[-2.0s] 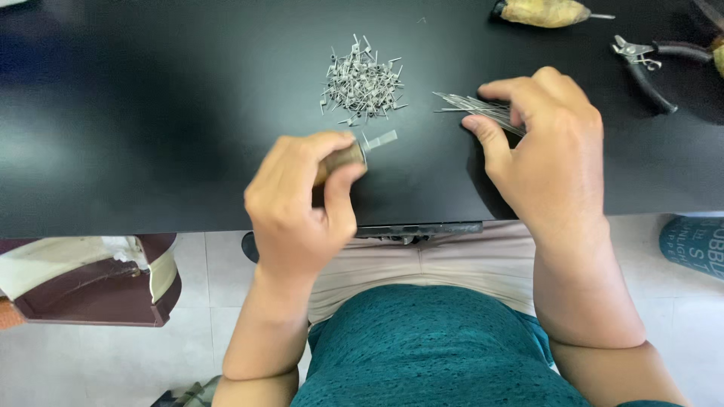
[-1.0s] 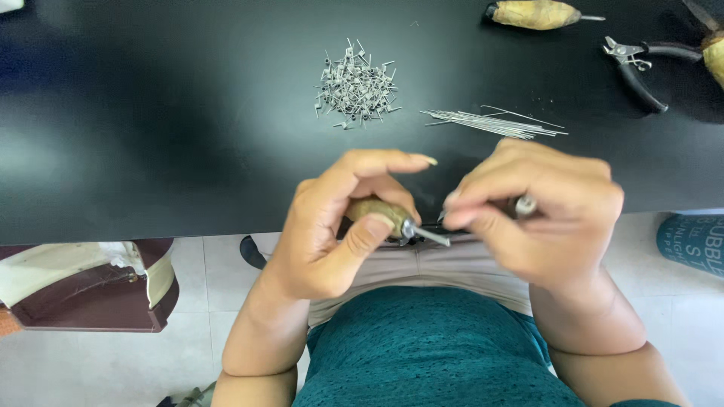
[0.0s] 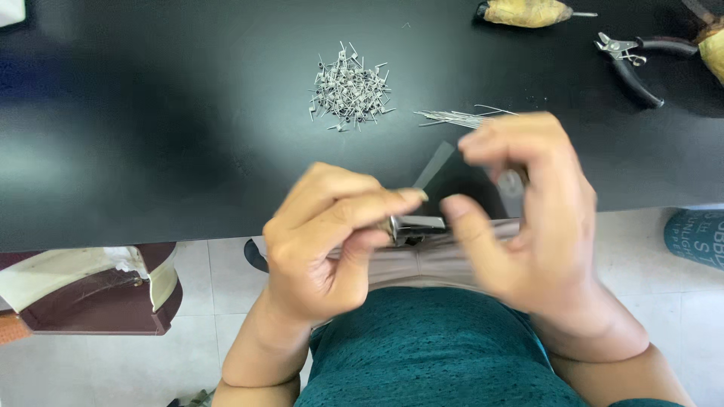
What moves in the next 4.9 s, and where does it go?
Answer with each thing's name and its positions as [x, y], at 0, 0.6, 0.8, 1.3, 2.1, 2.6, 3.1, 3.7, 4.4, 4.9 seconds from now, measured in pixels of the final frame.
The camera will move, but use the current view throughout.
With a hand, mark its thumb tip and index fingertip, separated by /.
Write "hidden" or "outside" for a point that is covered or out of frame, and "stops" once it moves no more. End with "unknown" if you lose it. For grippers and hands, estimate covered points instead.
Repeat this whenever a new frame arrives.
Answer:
wooden-handled mandrel tool: [379, 227] [366, 205] [369, 211] [384, 222] [408, 220] [406, 215] [402, 208] [389, 200] [285, 130] [265, 134]
black cylindrical winding tool: [511, 183] [475, 188] [436, 199] [428, 211] [439, 207] [440, 206] [434, 199] [429, 190] hidden hidden
bundle of straight wires: [464, 119] [464, 119] [464, 119] [464, 119] [464, 119] [464, 119] [464, 119] [464, 119] [483, 122] [463, 111]
thin metal wire: [430, 172] [390, 166] [393, 179] [411, 247] hidden hidden hidden [407, 189] hidden hidden
left hand: [379, 225]/[413, 201] [365, 201]/[388, 183] [372, 208]/[391, 192] [381, 233]/[392, 201] [375, 203]/[419, 189] [370, 196]/[418, 186] [365, 186]/[410, 181] [388, 193]/[373, 214] [310, 112]/[294, 104] [277, 121]/[288, 100]
right hand: [455, 193]/[477, 154] [456, 173]/[427, 188] [441, 191]/[433, 201] [429, 202]/[437, 208] [460, 196]/[480, 229] [465, 190]/[480, 225] [456, 178]/[472, 221] [439, 177]/[436, 211] [468, 123]/[489, 85] [478, 101]/[487, 114]

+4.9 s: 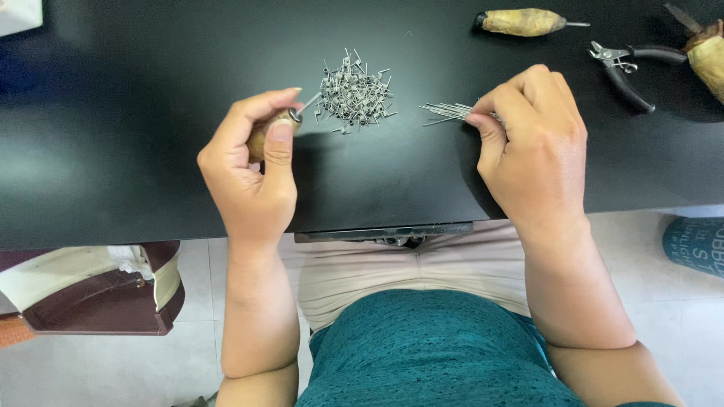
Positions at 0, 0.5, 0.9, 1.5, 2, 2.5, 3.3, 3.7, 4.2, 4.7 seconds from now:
wooden-handled mandrel tool: [271, 131] [280, 138] [281, 140] [283, 141] [284, 142] [284, 145] [370, 214] [370, 222] [348, 190] [360, 202]
black cylindrical winding tool: hidden hidden hidden hidden hidden hidden hidden hidden [455, 170] [426, 190]
bundle of straight wires: [462, 112] [473, 115] [468, 115] [465, 116] [465, 117] [466, 117] [487, 116] stops
left hand: [284, 119]/[294, 100] [291, 129]/[306, 114] [295, 131]/[308, 115] [298, 132]/[312, 118] [298, 133]/[313, 119] [298, 136]/[310, 117] [375, 219]/[400, 166] [380, 229]/[402, 175] [349, 181]/[375, 168] [357, 197]/[381, 180]
right hand: [476, 103]/[484, 115] [491, 105]/[484, 112] [482, 102]/[480, 114] [475, 106]/[479, 121] [477, 112]/[477, 123] [477, 111]/[479, 123] [412, 202]/[409, 219] [419, 216]/[406, 230] [442, 185]/[444, 161] [433, 173]/[417, 181]

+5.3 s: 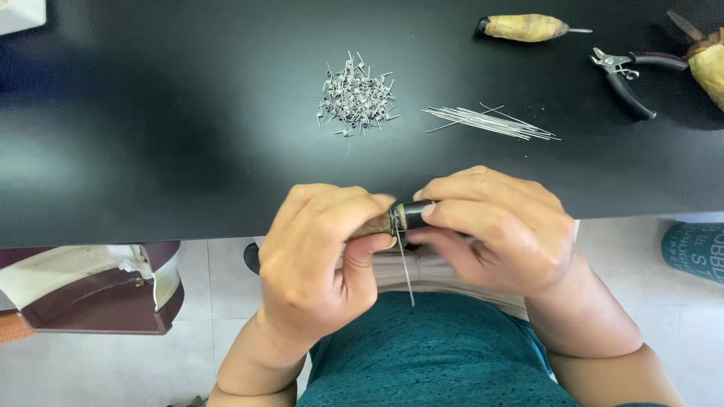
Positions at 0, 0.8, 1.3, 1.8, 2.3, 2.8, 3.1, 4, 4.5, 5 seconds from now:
wooden-handled mandrel tool: [373, 225] [381, 224] [377, 212] [378, 210] [380, 198] [348, 180] [317, 139] [302, 146] [330, 174] [364, 228]
black cylindrical winding tool: [419, 214] [422, 213] [419, 201] [421, 198] [425, 187] [443, 157] hidden hidden hidden hidden
bundle of straight wires: [491, 122] [491, 122] [491, 122] [491, 122] [491, 122] [491, 122] [491, 122] [442, 117] [489, 127] [489, 127]
thin metal wire: [405, 262] [391, 185] [396, 217] [400, 215] [398, 196] [379, 167] hidden hidden hidden hidden
left hand: [371, 233]/[379, 207] [367, 217]/[374, 214] [370, 205]/[373, 206] [370, 202]/[377, 199] [374, 194]/[377, 194] [362, 181]/[341, 163] [337, 130]/[328, 122] [311, 140]/[313, 110] [330, 171]/[351, 136] [372, 229]/[404, 179]
right hand: [408, 229]/[429, 210] [434, 227]/[423, 197] [429, 209]/[424, 186] [430, 206]/[425, 181] [428, 197]/[420, 181] [442, 159]/[417, 147] [455, 138]/[482, 89] [460, 107]/[466, 118] [454, 101]/[447, 108] [403, 216]/[403, 230]

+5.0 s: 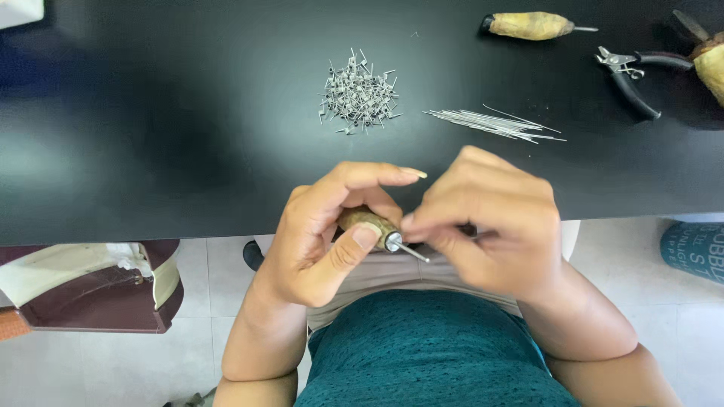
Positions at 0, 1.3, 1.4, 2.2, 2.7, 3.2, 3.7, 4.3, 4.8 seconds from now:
wooden-handled mandrel tool: [369, 226] [375, 201] [372, 201] [405, 224] [395, 212] [390, 208] [387, 202] [393, 201] [346, 158]
black cylindrical winding tool: hidden [434, 191] [434, 189] [439, 213] [433, 202] [430, 195] [428, 194] [433, 193] [524, 123]
thin metal wire: hidden [391, 151] [386, 153] [397, 172] [403, 183] [403, 177] [404, 198] [411, 193] [365, 142]
left hand: [377, 228]/[409, 177] [371, 198]/[394, 172] [366, 198]/[389, 175] [381, 205]/[408, 205] [380, 200]/[393, 200] [381, 202]/[384, 195] [379, 207]/[379, 200] [389, 201]/[385, 218] [352, 153]/[350, 146]
right hand: [407, 214]/[407, 229] [445, 176]/[423, 173] [446, 177]/[430, 186] [463, 221]/[448, 211] [456, 212]/[443, 204] [453, 206]/[434, 190] [443, 208]/[435, 177] [446, 190]/[447, 213] [500, 127]/[501, 117]

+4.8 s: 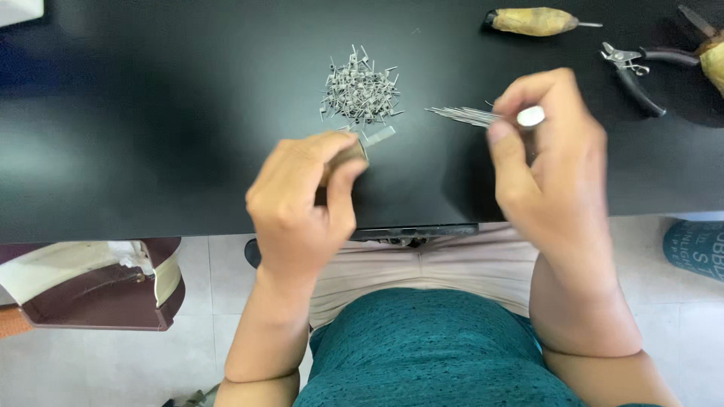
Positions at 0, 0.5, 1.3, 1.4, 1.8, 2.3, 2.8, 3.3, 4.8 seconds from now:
wooden-handled mandrel tool: [347, 156] [311, 144] [387, 238] [385, 240] [384, 240] [374, 206] [374, 206] [394, 222] [389, 201]
black cylindrical winding tool: [527, 120] hidden hidden hidden hidden [458, 199] [438, 193] [430, 218] [430, 191]
bundle of straight wires: [469, 115] [472, 114] [503, 118] stops
thin metal wire: hidden hidden hidden hidden hidden [395, 154] [395, 168] [422, 190] [404, 180]
left hand: [354, 151]/[352, 143] [310, 141]/[318, 111] [394, 249]/[427, 194] [392, 251]/[426, 196] [394, 251]/[421, 202] [368, 201]/[394, 180] [373, 201]/[395, 187] [397, 222]/[417, 205] [374, 189]/[389, 186]
right hand: [502, 125]/[504, 114] [491, 116]/[501, 126] [438, 235]/[424, 246] [434, 225]/[422, 248] [440, 236]/[422, 243] [438, 217]/[440, 186] [465, 194]/[434, 200] [445, 231]/[426, 232] [449, 196]/[442, 190]

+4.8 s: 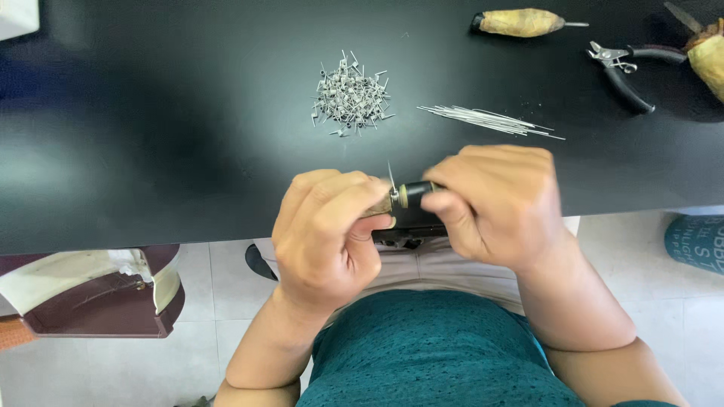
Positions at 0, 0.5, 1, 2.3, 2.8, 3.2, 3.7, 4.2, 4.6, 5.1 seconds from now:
wooden-handled mandrel tool: [378, 205] [374, 201] [375, 196] [344, 193] [374, 233] [373, 231] [367, 207] [382, 221] [387, 221] [378, 217]
black cylindrical winding tool: [420, 193] [416, 189] [417, 186] hidden hidden hidden [436, 197] [415, 215] [424, 216] [418, 209]
thin metal wire: hidden hidden hidden hidden hidden hidden [380, 151] [387, 174] [392, 191] [389, 182]
left hand: [363, 193]/[378, 189] [370, 200]/[370, 185] [375, 190]/[372, 200] [356, 191]/[367, 156] [380, 240]/[411, 187] [380, 247]/[405, 196] [361, 205]/[384, 178] [378, 224]/[397, 197] [382, 225]/[382, 223] [371, 223]/[364, 220]
right hand: [436, 198]/[433, 192] [434, 188]/[447, 198] [417, 185]/[428, 202] [471, 121]/[468, 133] [419, 216]/[409, 240] [435, 218]/[412, 235] [423, 203]/[430, 180] [410, 232]/[421, 210] [445, 227]/[431, 211] [433, 220]/[430, 197]

